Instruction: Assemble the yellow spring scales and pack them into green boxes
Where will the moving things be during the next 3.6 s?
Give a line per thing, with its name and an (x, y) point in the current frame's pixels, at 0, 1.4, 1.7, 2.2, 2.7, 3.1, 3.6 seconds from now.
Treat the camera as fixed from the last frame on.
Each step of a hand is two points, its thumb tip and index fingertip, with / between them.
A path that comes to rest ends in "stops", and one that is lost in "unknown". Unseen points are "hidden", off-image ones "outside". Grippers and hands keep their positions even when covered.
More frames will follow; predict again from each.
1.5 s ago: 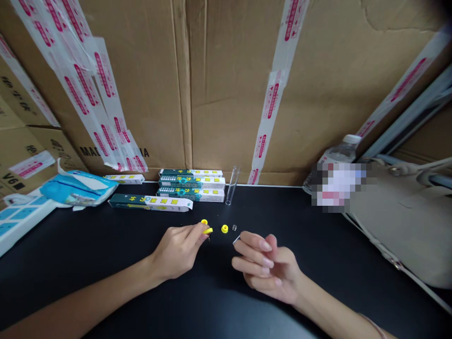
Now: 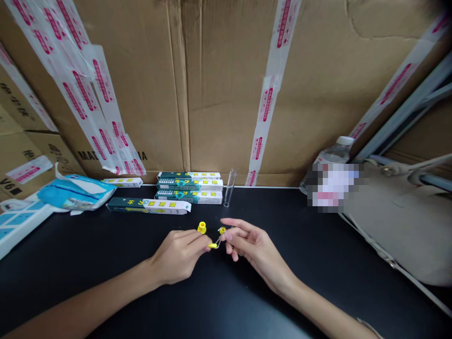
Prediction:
yellow plastic spring scale rod assembly: (213, 246) (208, 248) (208, 247) (207, 240) (207, 236) (207, 238) (214, 248)
small metal hook: (219, 241) (210, 252) (209, 251) (207, 251) (211, 247) (219, 244) (223, 255)
left hand: (207, 244)/(208, 253) (201, 247)/(221, 231) (198, 251)/(221, 231) (197, 248)/(212, 239) (198, 240)/(213, 226) (204, 239)/(206, 244) (210, 249)/(215, 255)
right hand: (227, 234)/(221, 222) (202, 265)/(212, 242) (200, 261)/(212, 244) (195, 264)/(211, 248) (204, 261)/(206, 231) (223, 248)/(223, 225) (231, 256)/(224, 246)

